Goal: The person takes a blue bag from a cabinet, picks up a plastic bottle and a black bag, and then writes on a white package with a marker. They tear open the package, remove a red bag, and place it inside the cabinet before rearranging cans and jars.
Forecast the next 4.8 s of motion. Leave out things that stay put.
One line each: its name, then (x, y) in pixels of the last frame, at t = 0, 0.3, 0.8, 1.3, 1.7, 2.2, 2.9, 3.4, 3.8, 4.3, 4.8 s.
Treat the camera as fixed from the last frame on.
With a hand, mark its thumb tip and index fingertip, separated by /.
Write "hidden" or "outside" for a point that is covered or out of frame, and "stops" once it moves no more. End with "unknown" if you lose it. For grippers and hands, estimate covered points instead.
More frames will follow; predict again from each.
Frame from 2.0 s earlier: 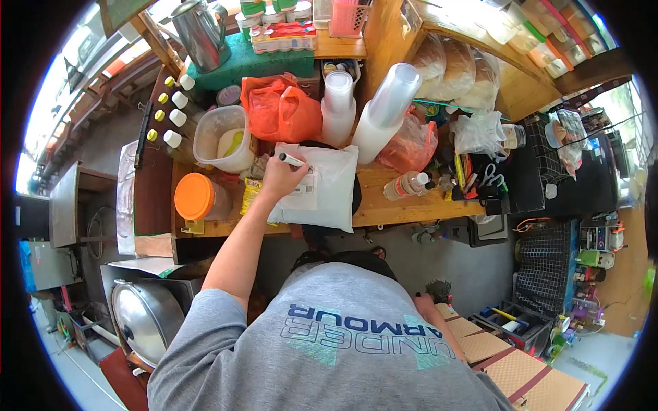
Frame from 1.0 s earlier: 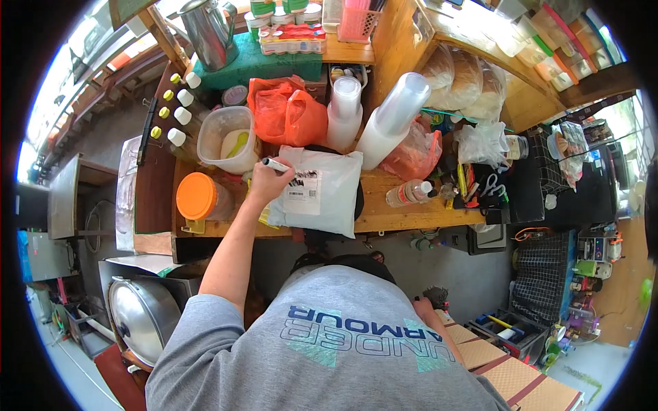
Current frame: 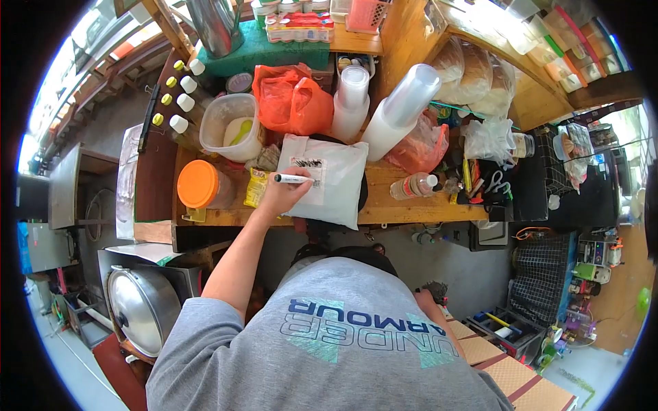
white marker with black ends: (293, 179) (294, 179) (296, 178) (300, 180) (283, 170) (280, 176) (282, 179) (283, 176) (288, 177) (297, 166) (295, 161)
left hand: (308, 183)/(305, 179) (311, 183)/(308, 180) (313, 184)/(311, 179) (314, 184)/(313, 179) (302, 177)/(299, 174) (292, 180)/(289, 179) (296, 182)/(292, 179) (298, 181)/(295, 179) (301, 181)/(299, 179) (309, 170)/(307, 167) (312, 167)/(309, 165)

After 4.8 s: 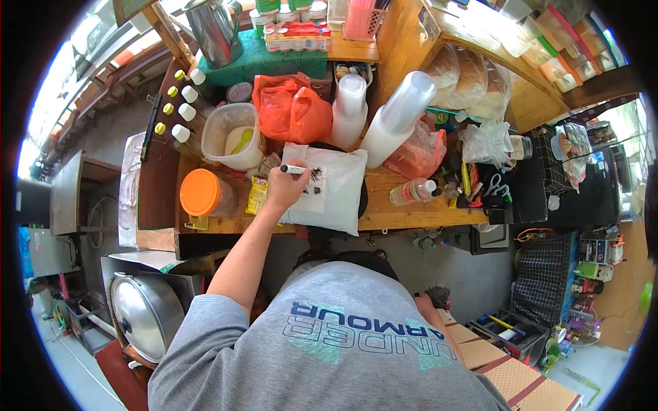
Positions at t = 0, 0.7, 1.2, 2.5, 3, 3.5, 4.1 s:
white marker with black ends: (295, 170) (289, 187) (285, 194) (277, 190) (281, 180) (299, 175) (355, 221)
left hand: (312, 175)/(309, 173) (301, 187)/(299, 185) (295, 195)/(293, 193) (291, 184)/(290, 182) (296, 177)/(296, 174) (312, 175)/(310, 173) (367, 219)/(362, 219)
right hand: (409, 301)/(410, 302) (412, 297)/(412, 299) (412, 294)/(414, 295) (412, 294)/(415, 298) (415, 284)/(414, 290) (418, 278)/(417, 287) (434, 255)/(441, 257)

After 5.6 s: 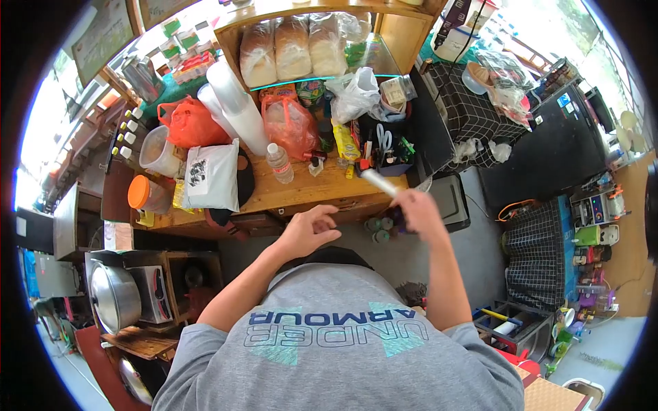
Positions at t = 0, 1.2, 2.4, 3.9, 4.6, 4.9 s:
white plastic mailer package: (211, 177) (211, 177) (211, 184) (210, 183) (206, 181) (175, 175)
left hand: (336, 235)/(336, 220) (249, 249)/(245, 241) (189, 202)/(188, 201) (186, 170)/(185, 169) (191, 206)/(195, 213) (148, 197)/(152, 204)
right hand: (399, 194)/(400, 207) (403, 161)/(421, 151) (191, 166)/(197, 167) (202, 166)/(204, 166) (199, 159)/(203, 161) (174, 143)/(180, 148)

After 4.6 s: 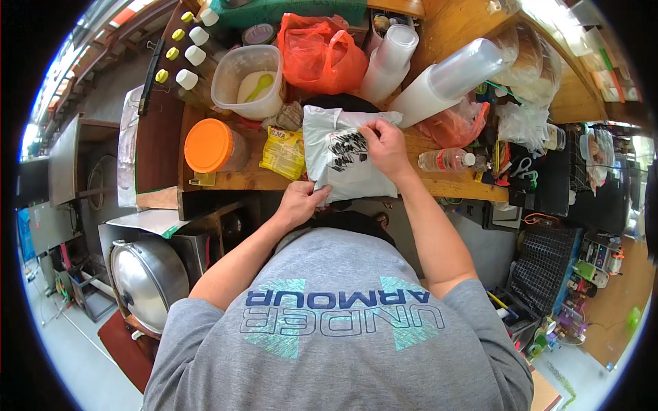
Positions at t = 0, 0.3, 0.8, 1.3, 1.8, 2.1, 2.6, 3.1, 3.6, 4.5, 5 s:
white plastic mailer package: (350, 154) (374, 176) (470, 263) (499, 276) (507, 278) (508, 279) (508, 282) (502, 280) (478, 269) (472, 258) (484, 273)
left hand: (328, 188)/(328, 196) (317, 206)/(323, 218) (367, 277)/(371, 287) (403, 291)/(403, 299) (413, 291)/(412, 297) (414, 293)/(412, 297) (414, 299)/(410, 301) (413, 295)/(405, 294) (450, 228)/(427, 174) (424, 220)/(424, 194) (432, 226)/(430, 170)
right hand: (361, 129)/(363, 130) (395, 125)/(392, 130) (477, 178)/(467, 181) (503, 204)/(490, 201) (511, 212)/(498, 212) (512, 215)/(500, 218) (512, 219)/(501, 222) (507, 216)/(497, 220) (495, 210)/(484, 213) (487, 219)/(496, 214) (502, 219)/(499, 219)

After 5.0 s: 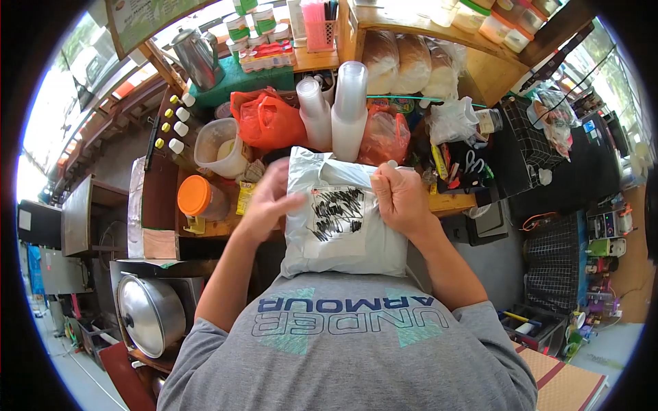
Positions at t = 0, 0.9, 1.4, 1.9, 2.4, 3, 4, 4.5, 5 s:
white plastic mailer package: (343, 216) (351, 256) (350, 247) (342, 247) (331, 249) (308, 245) (308, 212) (286, 217) (294, 250)
red foil bag: hidden hidden (351, 227) (342, 234) (332, 236) (305, 226) (309, 202) (266, 182) (265, 225)
left hand: (306, 198)/(304, 164) (338, 241)/(358, 220) (316, 253)/(316, 228) (294, 266)/(277, 233) (262, 267)/(240, 232) (261, 268)/(234, 241) (299, 235)/(283, 228) (269, 257)/(269, 231) (282, 278)/(274, 253)
right hand: (369, 178)/(376, 183) (349, 246)/(361, 226) (362, 262)/(391, 243) (382, 265)/(410, 249) (380, 263)/(412, 248) (345, 260)/(374, 239) (298, 239)/(300, 222) (283, 224)/(296, 204) (275, 237)/(292, 231)

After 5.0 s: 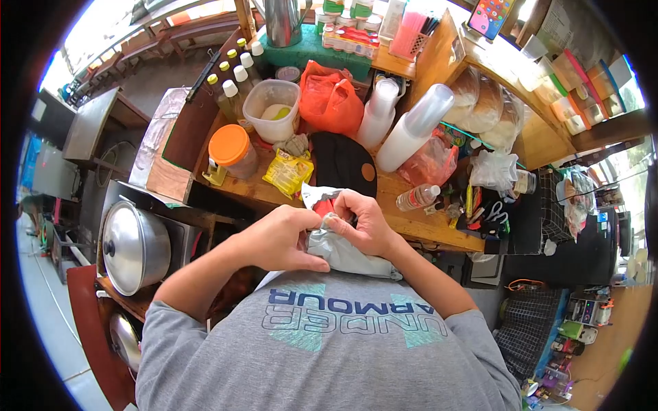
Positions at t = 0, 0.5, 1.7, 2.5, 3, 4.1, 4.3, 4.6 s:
white plastic mailer package: (344, 241) (347, 237) (352, 233) (381, 267) (367, 245) (415, 262) stops
red foil bag: (323, 207) (338, 206) (344, 226) (376, 252) (375, 246) (404, 268) stops
left hand: (326, 266)/(322, 238) (344, 260)/(318, 240) (320, 276)/(321, 257) (322, 266)/(340, 237) (328, 269)/(321, 259) (329, 305)/(299, 285) (324, 301)/(292, 282) (310, 295)/(279, 275)
right hand: (329, 222)/(345, 222) (339, 217)/(358, 228) (363, 246)/(391, 252) (427, 289)/(448, 259) (375, 282)/(397, 270) (414, 319)/(426, 312) (417, 317)/(430, 311) (419, 317)/(435, 311)

